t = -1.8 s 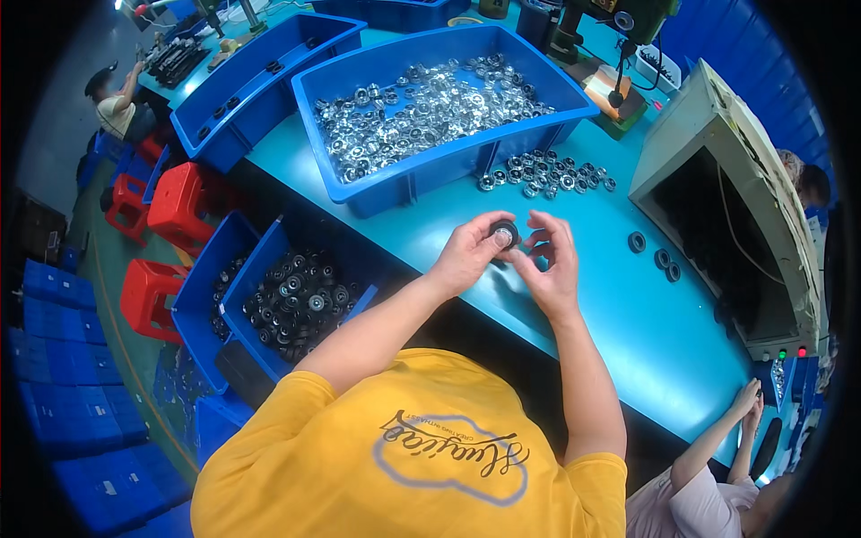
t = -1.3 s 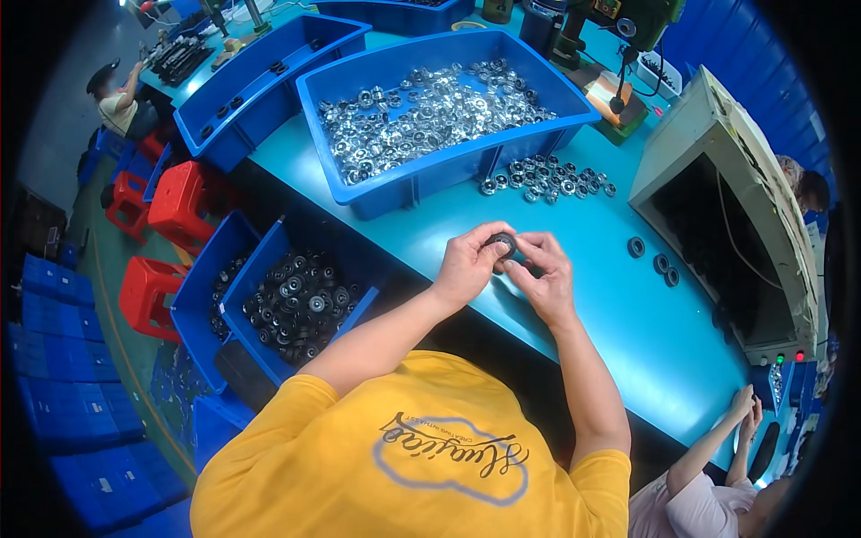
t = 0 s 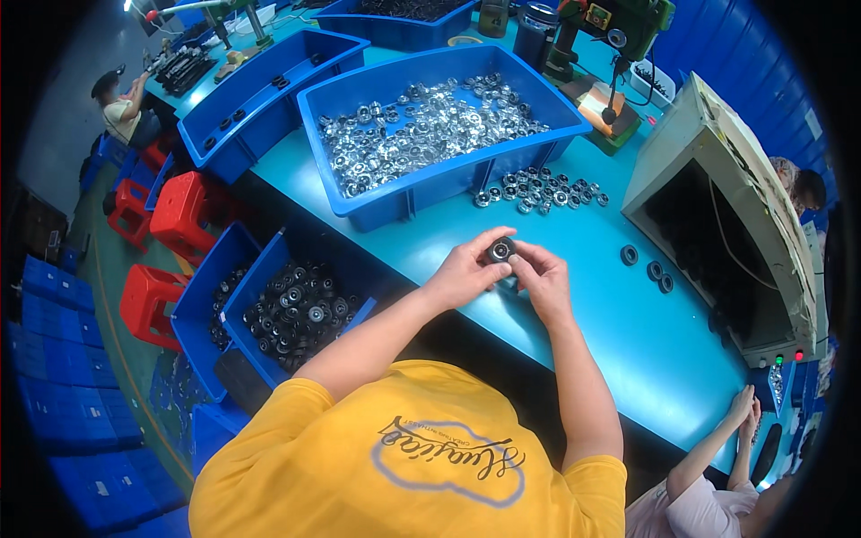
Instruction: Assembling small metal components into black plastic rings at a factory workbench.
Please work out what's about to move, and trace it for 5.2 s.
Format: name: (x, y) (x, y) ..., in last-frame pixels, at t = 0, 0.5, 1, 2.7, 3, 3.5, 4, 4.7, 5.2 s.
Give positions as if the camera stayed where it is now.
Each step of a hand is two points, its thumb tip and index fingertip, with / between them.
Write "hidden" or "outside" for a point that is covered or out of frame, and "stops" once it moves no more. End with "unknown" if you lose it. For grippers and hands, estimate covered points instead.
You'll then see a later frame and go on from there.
black plastic ring: (628, 254) (628, 254) (628, 254) (494, 255) stops
shiny metal hub: (543, 207) (543, 207) (543, 207) (543, 207) (542, 212) (535, 235) (524, 248) stops
left hand: (504, 261)/(513, 236) (509, 273)/(514, 238) (512, 278)/(523, 250) (476, 244)/(506, 238) (477, 243)/(507, 238) (476, 245)/(507, 238) (480, 250)/(504, 239) (504, 281)/(501, 249) (502, 282)/(499, 247)
right hand: (510, 261)/(507, 247) (512, 260)/(510, 252) (512, 261)/(513, 256) (547, 222)/(553, 202) (540, 224)/(543, 206) (530, 242)/(530, 225) (518, 258)/(523, 239) stops

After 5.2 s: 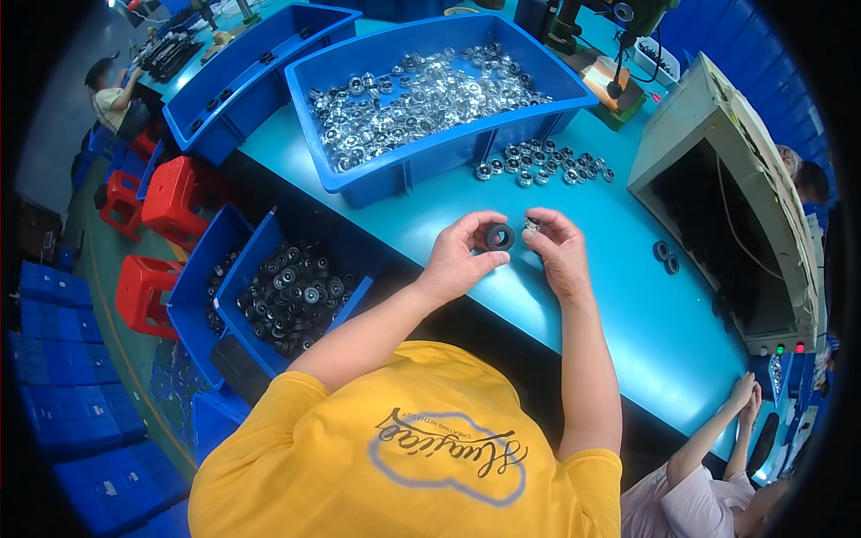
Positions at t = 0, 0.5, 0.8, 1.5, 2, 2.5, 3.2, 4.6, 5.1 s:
shiny metal hub: (530, 226) (526, 227) (515, 240) hidden hidden hidden hidden (536, 226) (513, 231)
left hand: (506, 260)/(503, 222) (505, 255)/(506, 217) (505, 253)/(506, 214) (504, 248)/(504, 237) (503, 246)/(503, 246) (506, 243)/(505, 244) (505, 236)/(511, 219) (485, 228)/(489, 224) (493, 234)/(493, 230)
right hand: (525, 234)/(527, 215) (525, 231)/(518, 219) (515, 233)/(504, 231) (513, 235)/(506, 230) (514, 240)/(513, 244) (516, 239)/(517, 244) (494, 252)/(507, 244) (525, 234)/(533, 214) (510, 247)/(517, 225)

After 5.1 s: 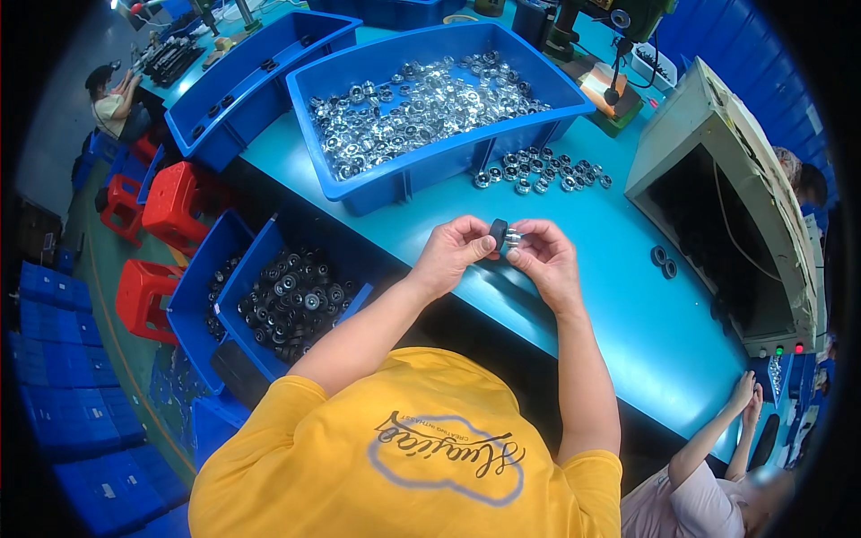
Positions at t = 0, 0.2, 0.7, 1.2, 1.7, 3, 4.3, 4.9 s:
black plastic ring: (498, 235) (501, 237) (491, 239) (489, 242) (491, 240) (504, 247) (498, 246) (309, 302)
shiny metal hub: (511, 238) (509, 241) (495, 246) (490, 246) hidden (508, 247) (499, 246) (313, 302)
left hand: (491, 241)/(492, 238) (494, 241)/(499, 227) (500, 245)/(506, 230) (497, 246)/(501, 233) (490, 238)/(501, 230) (509, 266)/(513, 227) (513, 269)/(513, 237) (299, 308)/(295, 282)
right hand: (509, 254)/(515, 233) (506, 254)/(514, 234) (495, 258)/(506, 234) (494, 266)/(496, 232) (496, 258)/(496, 239) (510, 246)/(510, 242) (511, 250)/(505, 242) (659, 265)/(664, 255)

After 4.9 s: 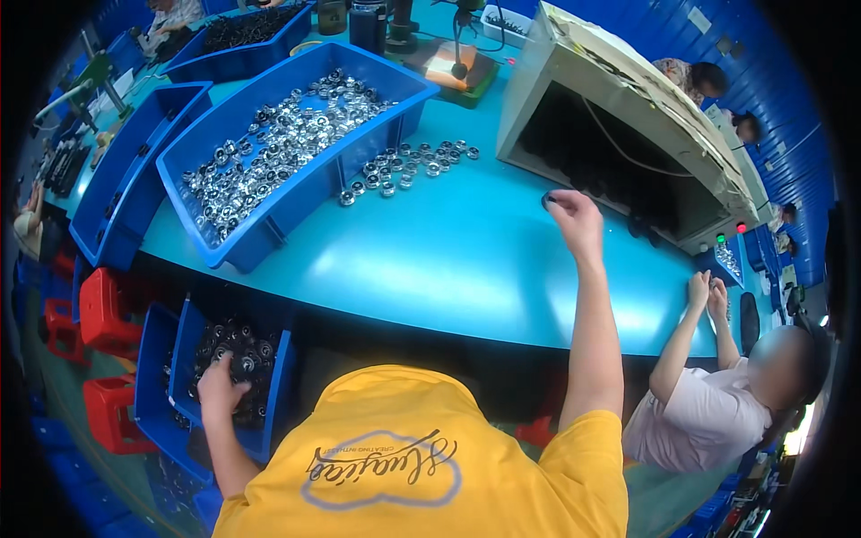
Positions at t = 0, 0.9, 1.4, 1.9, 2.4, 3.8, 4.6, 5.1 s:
black plastic ring: (552, 202) (349, 267) (339, 262) (339, 263) (344, 261) (353, 261) (361, 265) (365, 265)
shiny metal hub: (387, 190) (387, 190) (387, 192) (394, 217) (385, 250) (371, 259) (368, 268) (370, 269)
left hand: (237, 375)/(224, 352) (335, 244)/(369, 236) (327, 239)/(360, 237) (326, 238)/(361, 236) (329, 241)/(362, 236) (351, 250)/(367, 239) (379, 268)/(377, 247) (380, 274)/(381, 242)
right hand: (550, 210)/(553, 198) (406, 231)/(402, 214) (395, 200)/(396, 180) (397, 227)/(398, 207) (390, 265)/(386, 240) (375, 274)/(382, 250) (384, 266)/(381, 249) (385, 265)/(383, 255)

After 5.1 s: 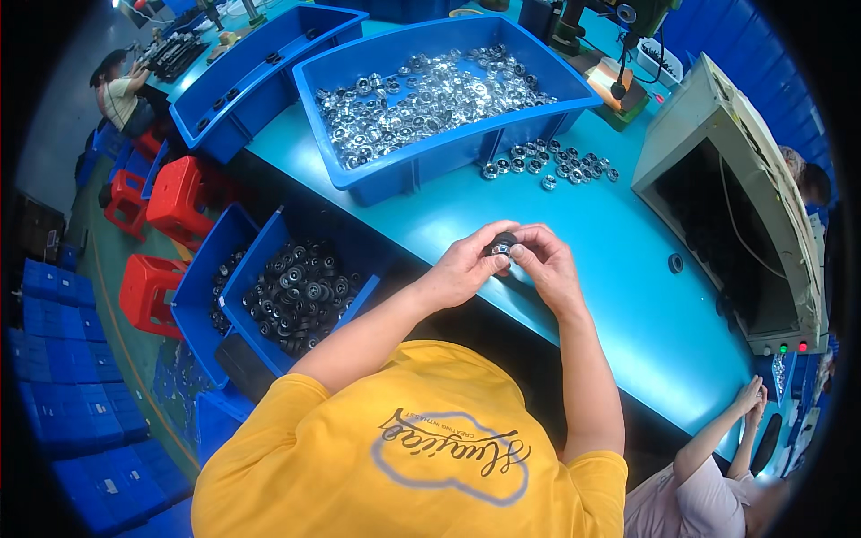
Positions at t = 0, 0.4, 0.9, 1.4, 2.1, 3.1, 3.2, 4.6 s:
shiny metal hub: (500, 250) (515, 247) (513, 244) (518, 238) (514, 242) (497, 243) (498, 245) (519, 243)

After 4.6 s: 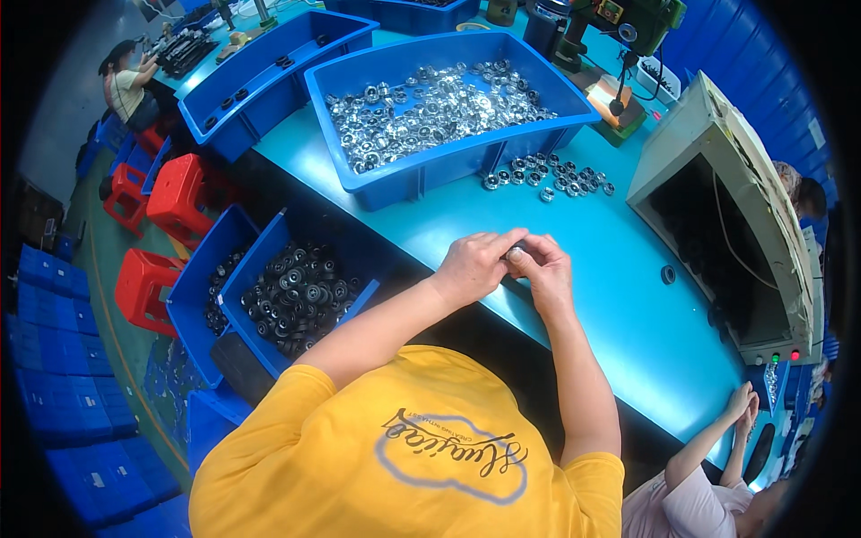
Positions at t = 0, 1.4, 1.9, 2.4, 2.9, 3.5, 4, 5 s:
right hand: (510, 255)/(512, 242) (527, 244)/(519, 237) (517, 249)/(520, 241) (527, 246)/(521, 238) (519, 252)/(518, 235) (518, 254)/(521, 231) (523, 252)/(518, 231) (527, 247)/(519, 233)

